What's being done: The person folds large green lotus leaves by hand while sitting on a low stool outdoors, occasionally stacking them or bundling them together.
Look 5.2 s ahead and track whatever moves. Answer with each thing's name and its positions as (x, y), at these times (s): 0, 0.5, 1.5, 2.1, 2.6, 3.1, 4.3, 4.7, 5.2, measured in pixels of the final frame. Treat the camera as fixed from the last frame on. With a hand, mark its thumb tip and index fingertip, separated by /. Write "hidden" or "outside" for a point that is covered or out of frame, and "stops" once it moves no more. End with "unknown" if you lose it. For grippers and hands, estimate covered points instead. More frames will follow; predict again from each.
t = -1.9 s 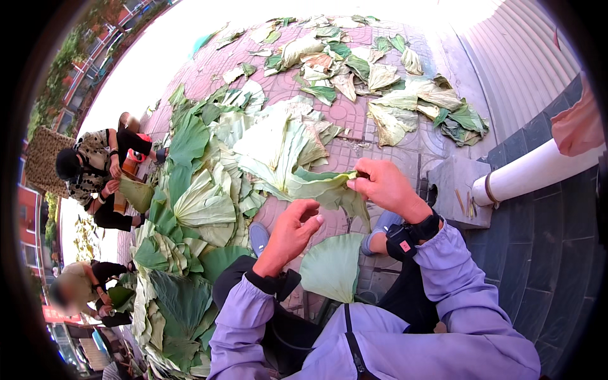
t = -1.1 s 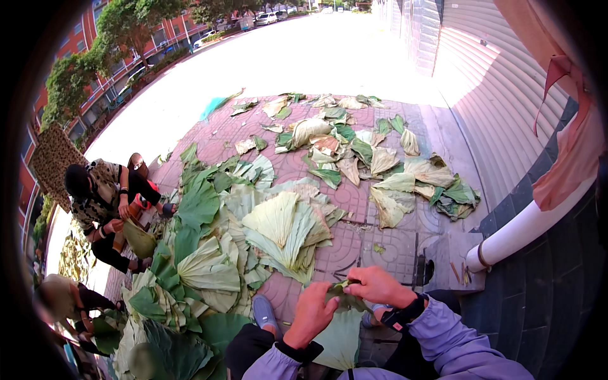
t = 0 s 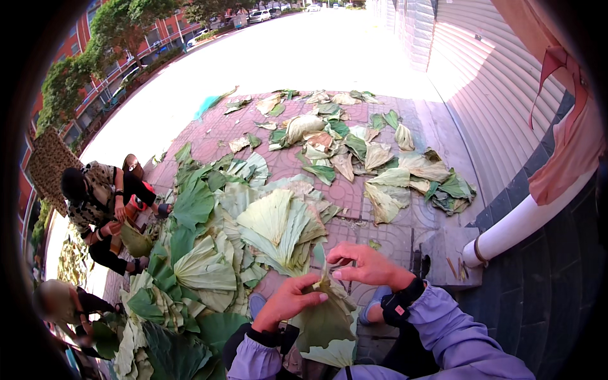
folded olive-green lotus leaf: (325, 312) (342, 310) (327, 311) (327, 307) (322, 306) (330, 305) (337, 307) (343, 306) (335, 305)
right hand: (337, 279)/(328, 264) (343, 299)/(316, 274) (333, 293)/(326, 288) (332, 286)/(322, 275) (333, 284)/(321, 271) (330, 281)/(322, 269) (331, 280)/(325, 275) (331, 278)/(328, 275) (330, 285)/(325, 279)

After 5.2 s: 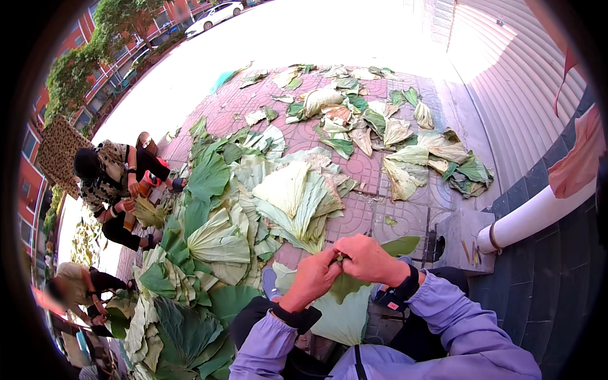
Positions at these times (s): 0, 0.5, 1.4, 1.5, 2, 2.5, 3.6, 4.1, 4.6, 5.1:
folded olive-green lotus leaf: (350, 281) (332, 298) (331, 312) (327, 316) (348, 302) (341, 311) (348, 282) (357, 308) (354, 302) (350, 292)
left hand: (338, 264)/(341, 251) (330, 280)/(346, 268) (342, 290)/(352, 286) (341, 297)/(350, 295) (333, 304)/(336, 298) (325, 298)/(332, 294) (314, 265)/(314, 253) (341, 271)/(347, 270) (326, 264)/(337, 262) (316, 253)/(319, 254)
right hand: (345, 260)/(341, 253) (343, 272)/(338, 267) (353, 286)/(343, 277) (353, 293)/(342, 285) (341, 283)/(333, 270) (351, 289)/(338, 280) (349, 273)/(347, 267) (352, 277)/(345, 271) (333, 251)/(333, 231) (333, 266)/(334, 264)

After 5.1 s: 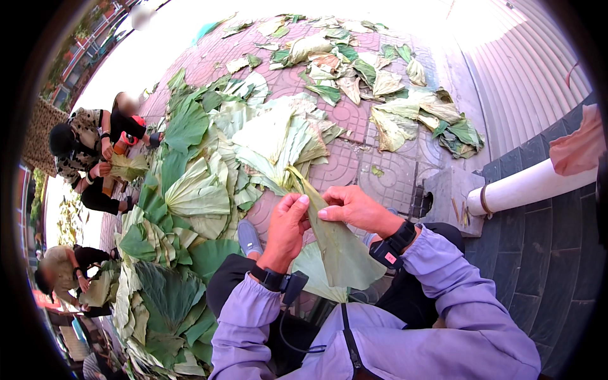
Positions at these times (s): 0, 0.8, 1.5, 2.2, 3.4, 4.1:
folded olive-green lotus leaf: (340, 242) (329, 216) (322, 225) (319, 241) (294, 235) (279, 233)
narrow pale lotus leaf piece: hidden hidden (315, 178) (319, 196) (347, 218) (364, 198)
left hand: (303, 197)/(307, 199) (289, 192)/(286, 184) (288, 203)/(293, 194) (297, 211)/(295, 196) (273, 201)/(271, 193) (246, 199)/(243, 190)
right hand: (322, 212)/(323, 210) (333, 195)/(329, 195) (337, 189)/(335, 190) (330, 199)/(329, 197) (340, 180)/(342, 182) (368, 156)/(368, 159)

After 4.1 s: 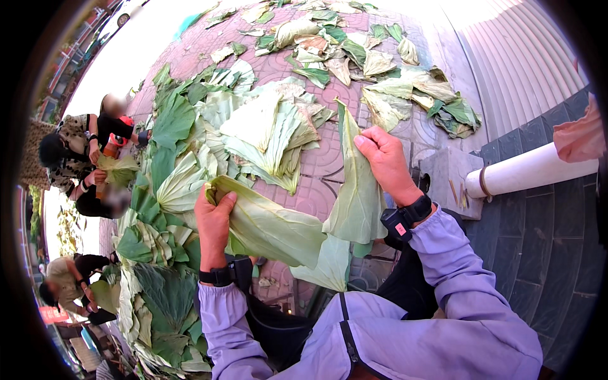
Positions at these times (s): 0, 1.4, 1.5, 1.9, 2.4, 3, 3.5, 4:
folded olive-green lotus leaf: (269, 226) (293, 180) (296, 181) (314, 213) (336, 194) (328, 193) (336, 201) (344, 233)
left hand: (233, 194)/(229, 184) (271, 191)/(284, 176) (288, 191)/(291, 181) (295, 200)/(303, 191) (304, 208)/(299, 195) (313, 216)/(304, 208) (325, 217)/(317, 199) (324, 233)/(317, 230)
right hand: (358, 140)/(359, 143) (308, 205)/(311, 202) (307, 206)/(309, 203) (311, 192)/(306, 164) (330, 190)/(334, 180) (341, 177)/(339, 170) (334, 205)/(328, 200) (335, 219)/(330, 209)

